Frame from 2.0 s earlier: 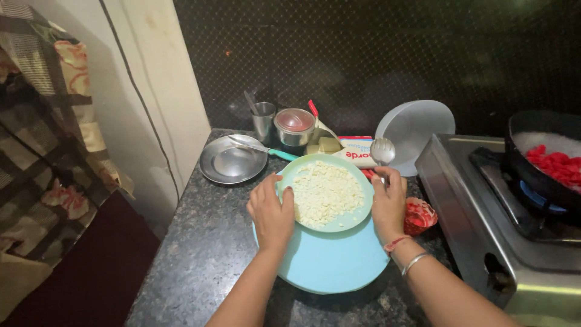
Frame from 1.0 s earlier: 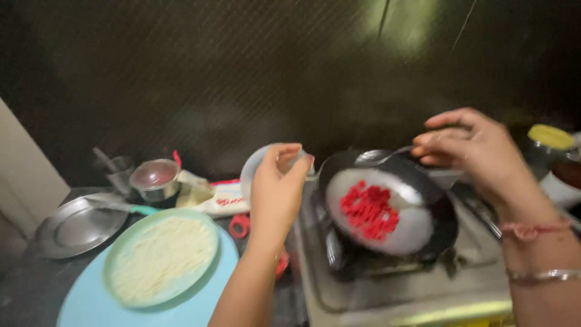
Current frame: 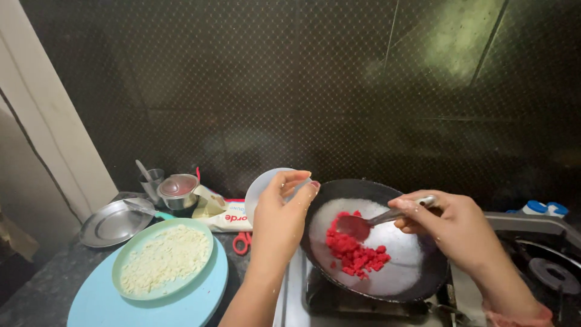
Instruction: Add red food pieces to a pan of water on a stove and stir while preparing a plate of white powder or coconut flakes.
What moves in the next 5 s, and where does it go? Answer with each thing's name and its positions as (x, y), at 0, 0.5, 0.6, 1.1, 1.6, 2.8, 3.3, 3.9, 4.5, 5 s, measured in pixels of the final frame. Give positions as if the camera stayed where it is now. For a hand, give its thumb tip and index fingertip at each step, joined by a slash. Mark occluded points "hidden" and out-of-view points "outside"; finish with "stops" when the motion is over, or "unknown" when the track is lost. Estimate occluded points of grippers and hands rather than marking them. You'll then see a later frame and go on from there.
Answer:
steel spoon: (383, 217) (410, 200) (395, 212) (388, 224) (373, 222) (403, 218) (372, 215) (393, 203) (397, 217) (377, 212)
left hand: (313, 185)/(305, 175) (311, 188)/(304, 179) (311, 186)/(305, 177) (324, 179)/(317, 171) (325, 183)/(319, 174) (325, 184)/(319, 175) (327, 186)/(322, 177) stops
right hand: (404, 200)/(397, 203) (425, 190)/(418, 191) (414, 197)/(410, 199) (410, 204)/(402, 210) (396, 209)/(387, 211) (429, 200)/(419, 203) (394, 201)/(386, 205) (411, 189)/(407, 191) (416, 197)/(410, 203) (401, 194)/(393, 197)

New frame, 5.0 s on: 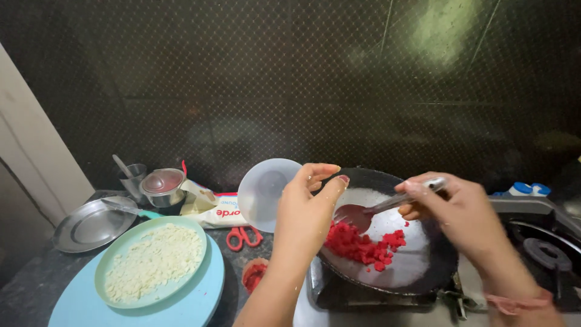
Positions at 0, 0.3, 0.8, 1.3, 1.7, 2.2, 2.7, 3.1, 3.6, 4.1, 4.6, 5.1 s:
steel spoon: (387, 204) (410, 207) (387, 205) (423, 185) (389, 213) (385, 199) (414, 189) (395, 204) (390, 194) (399, 193) (390, 207) (390, 199)
right hand: (413, 186)/(403, 189) (431, 185)/(423, 190) (416, 187)/(405, 189) (443, 172)/(437, 174) (420, 187)/(407, 192) (407, 185)/(400, 186) (437, 175)/(429, 176) (427, 188)/(413, 192) (412, 181)/(406, 181) (426, 179)/(416, 181) (416, 186)/(407, 189) (419, 178)/(409, 183)

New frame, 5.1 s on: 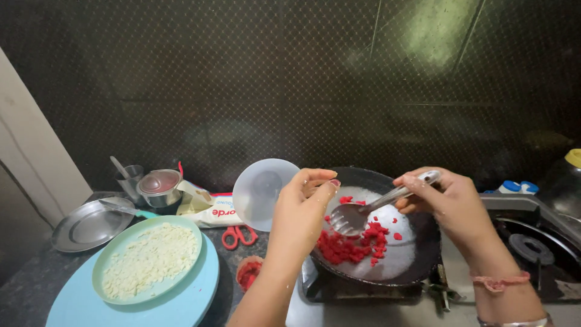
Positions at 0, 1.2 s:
steel spoon: (383, 200) (420, 186)
right hand: (410, 179)/(401, 184) (433, 170)/(428, 173)

